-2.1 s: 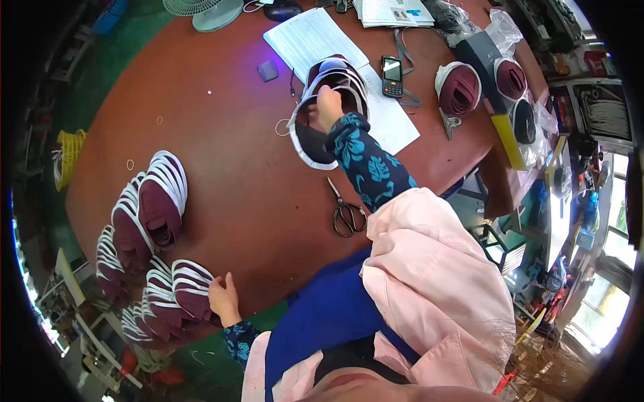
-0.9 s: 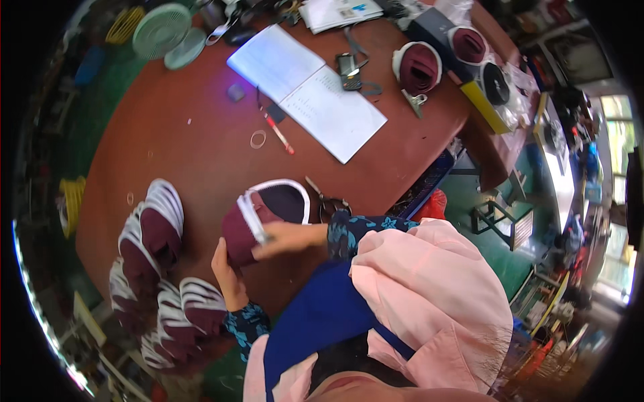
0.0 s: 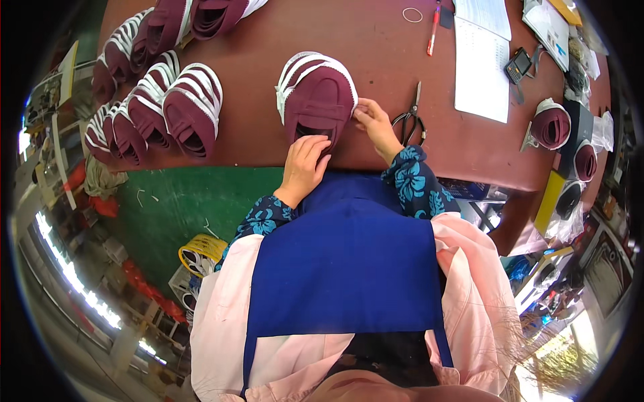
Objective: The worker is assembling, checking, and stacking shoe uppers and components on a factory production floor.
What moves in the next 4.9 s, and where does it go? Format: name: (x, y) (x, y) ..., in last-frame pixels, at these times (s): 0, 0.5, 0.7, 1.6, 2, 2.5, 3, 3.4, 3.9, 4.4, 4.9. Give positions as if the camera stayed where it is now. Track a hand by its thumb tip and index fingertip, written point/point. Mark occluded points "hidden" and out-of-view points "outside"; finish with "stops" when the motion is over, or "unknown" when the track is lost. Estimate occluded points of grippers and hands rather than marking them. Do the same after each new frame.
stack of maroon shoe uppers: (317, 100) (313, 111) (309, 112) (293, 116) (294, 120) (294, 132) (194, 125) (189, 120) (310, 120) (296, 121) (273, 103)
stack of maroon shoe uppers: (192, 111) (192, 111) (192, 111) (192, 111) (192, 111) (192, 111) (192, 111) (207, 84) hidden hidden hidden
stack of maroon shoe uppers: (223, 14) (223, 14) (223, 14) (223, 14) (223, 14) (223, 14) (223, 14) (223, 14) (223, 14) outside outside
left hand: (329, 157)/(331, 144) (301, 158)/(296, 148) (307, 163)/(298, 147) (303, 160)/(289, 147) (298, 164)/(288, 151) (310, 177)/(298, 165) (220, 149)/(207, 148) (182, 146)/(183, 124) (247, 107)/(263, 111) (231, 38)/(224, 15) (235, 5)/outside
right hand: (358, 110)/(354, 103) (360, 105)/(358, 101) (351, 106)/(351, 104) (322, 136)/(320, 128) (341, 106)/(339, 104) (313, 103)/(309, 96) (229, 93)/(238, 96) (206, 105)/(212, 93) (261, 130)/(271, 127) (252, 137)/(265, 132) (292, 80)/(295, 79)

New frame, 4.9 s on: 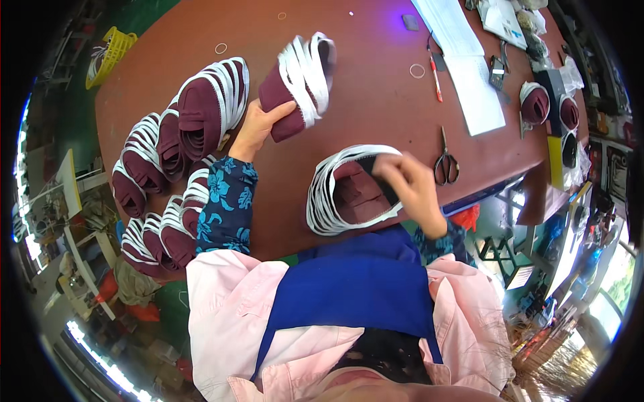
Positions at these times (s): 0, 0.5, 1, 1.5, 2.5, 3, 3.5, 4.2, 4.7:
stack of maroon shoe uppers: (354, 189) (354, 189) (354, 189) (354, 189) (354, 189) (352, 173) (361, 190) (369, 180) (352, 186)
stack of maroon shoe uppers: (297, 87) (335, 105) (332, 105) (371, 66) (342, 67) (346, 66) (346, 66) (346, 66) (353, 72)
stack of maroon shoe uppers: (211, 106) (211, 103) (219, 99) (300, 91) (294, 84) stops
stack of maroon shoe uppers: (172, 141) (172, 141) (172, 141) (172, 141) (182, 131) (185, 129) (367, 92) (416, 77) (408, 72)
left hand: (292, 103)/(295, 95) (226, 144)/(203, 139) (244, 130)/(225, 114) (289, 123)/(291, 102) (195, 164)/(179, 153) (197, 153)/(188, 143) (310, 106)/(308, 115) (362, 105)/(359, 86) (323, 185)/(309, 173)
right hand: (386, 171)/(383, 168) (318, 142)/(320, 131) (302, 124)/(313, 126) (334, 99)/(337, 95) (365, 90)/(375, 87) (341, 204)/(344, 181) (342, 229)/(343, 210) (388, 70)/(386, 69) (374, 60)/(378, 57)

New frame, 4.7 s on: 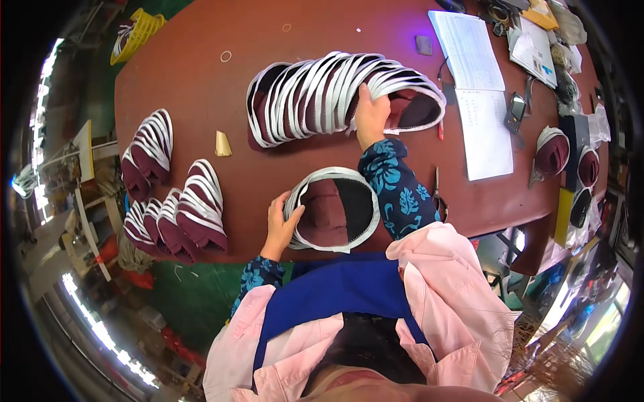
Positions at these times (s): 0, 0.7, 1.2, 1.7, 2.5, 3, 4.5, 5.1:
stack of maroon shoe uppers: (330, 211) (327, 213) (331, 214) (326, 238) (342, 214) (345, 195) (358, 198) (358, 198)
stack of maroon shoe uppers: (201, 208) (201, 208) (200, 202) (194, 192) (289, 208) hidden hidden hidden
stack of maroon shoe uppers: (552, 152) (552, 152) (552, 152) (552, 152) (552, 152) (552, 152) (479, 191) (468, 212)
left hand: (300, 208)/(290, 193) (260, 233)/(246, 230) (231, 232)/(223, 225) (221, 221)/(213, 215) (254, 195)/(278, 187) (246, 200)/(257, 197) (474, 244)/(490, 231) (439, 212)/(441, 208)
right hand: (365, 86)/(373, 81) (289, 222)/(298, 218) (295, 219)/(314, 205) (297, 239)/(308, 224) (310, 238)/(327, 202) (336, 227)/(340, 200) (500, 226)/(506, 220) (469, 234)/(468, 229)

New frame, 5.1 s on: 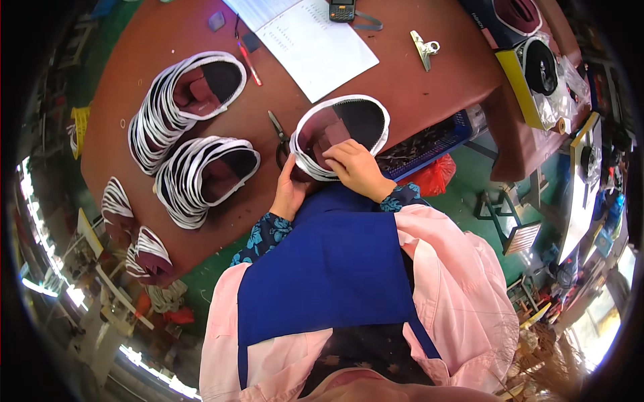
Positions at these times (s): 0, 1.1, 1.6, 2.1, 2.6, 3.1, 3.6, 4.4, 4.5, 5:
stack of maroon shoe uppers: (339, 137) (343, 138) (344, 140) (342, 139) (342, 140) (342, 139) (342, 139) (342, 138) (341, 138) (382, 124)
right hand: (332, 162)/(330, 157) (303, 162)/(313, 162) (306, 167)/(313, 161) (303, 166)/(313, 161) (303, 167)/(315, 164) (301, 164)/(310, 165) (299, 161)/(306, 160) (299, 165)/(301, 162) (298, 163)/(299, 162) (343, 164)/(341, 147)

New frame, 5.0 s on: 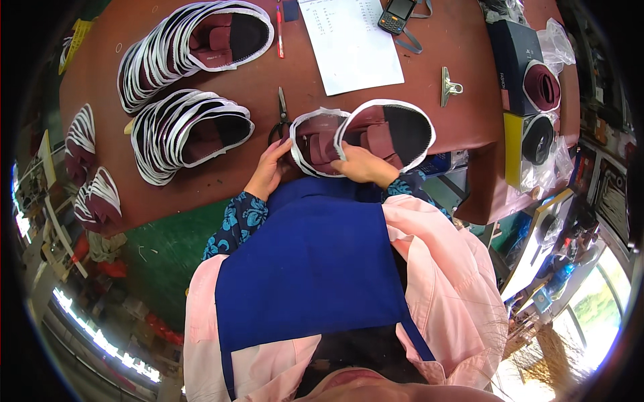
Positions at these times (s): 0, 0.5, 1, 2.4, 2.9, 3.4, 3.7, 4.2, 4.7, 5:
stack of maroon shoe uppers: (385, 138) (391, 134) (439, 136) (489, 121) (475, 120) (475, 120) (472, 118) (408, 126) (389, 127) (389, 127)
maroon shoe upper with white trim: (317, 143) (316, 142) (313, 141) (298, 138) (304, 138) (304, 141) (293, 155) (258, 179) (261, 175) (265, 168)
maroon shoe upper with white trim: hidden hidden (367, 148) (390, 118) (390, 118) (335, 128) (314, 139) (261, 167) (265, 162) (275, 156)
left hand: (290, 141)/(295, 137) (294, 139)/(281, 134) (294, 139)/(284, 135) (253, 134)/(263, 142) (258, 133)/(273, 136) (277, 132)/(298, 136) (253, 140)/(276, 149) (222, 176)/(241, 175) (236, 174)/(251, 166) (231, 172)/(248, 169)
right hand: (336, 163)/(337, 146) (330, 163)/(345, 147) (379, 131)/(388, 125) (512, 133)/(502, 100) (416, 100)/(438, 95) (339, 149)/(335, 139) (448, 106)/(457, 112) (368, 123)/(385, 123) (257, 196)/(261, 197) (291, 157)/(290, 163)

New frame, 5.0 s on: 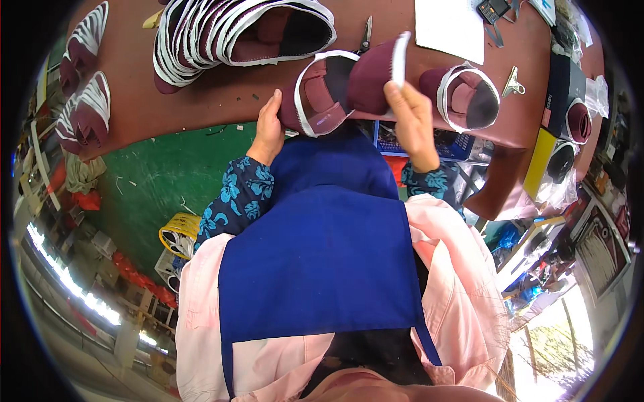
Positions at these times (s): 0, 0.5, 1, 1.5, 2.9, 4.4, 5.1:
stack of maroon shoe uppers: (462, 97) (462, 97) (462, 97) (462, 97) (462, 97) (491, 109) (517, 122)
maroon shoe upper with white trim: (319, 94) (316, 97) (319, 96) (308, 108) (295, 118) (390, 77) (310, 14)
maroon shoe upper with white trim: (379, 75) (369, 75) (385, 62) (382, 60) (383, 43) stops
maroon shoe upper with white trim: hidden hidden hidden hidden hidden (495, 104) (498, 91)
left hand: (276, 89)/(297, 91) (276, 94)/(298, 98) (274, 93)/(293, 101) (259, 100)/(268, 122) (229, 135)/(237, 161) (337, 46)/(331, 76) (238, 27)/(236, 53)
right hand: (389, 85)/(377, 92) (363, 86)/(364, 96) (373, 72)/(376, 84) (354, 75)/(358, 74) (324, 132)/(313, 141) (473, 93)/(476, 85) (483, 96)/(494, 83)

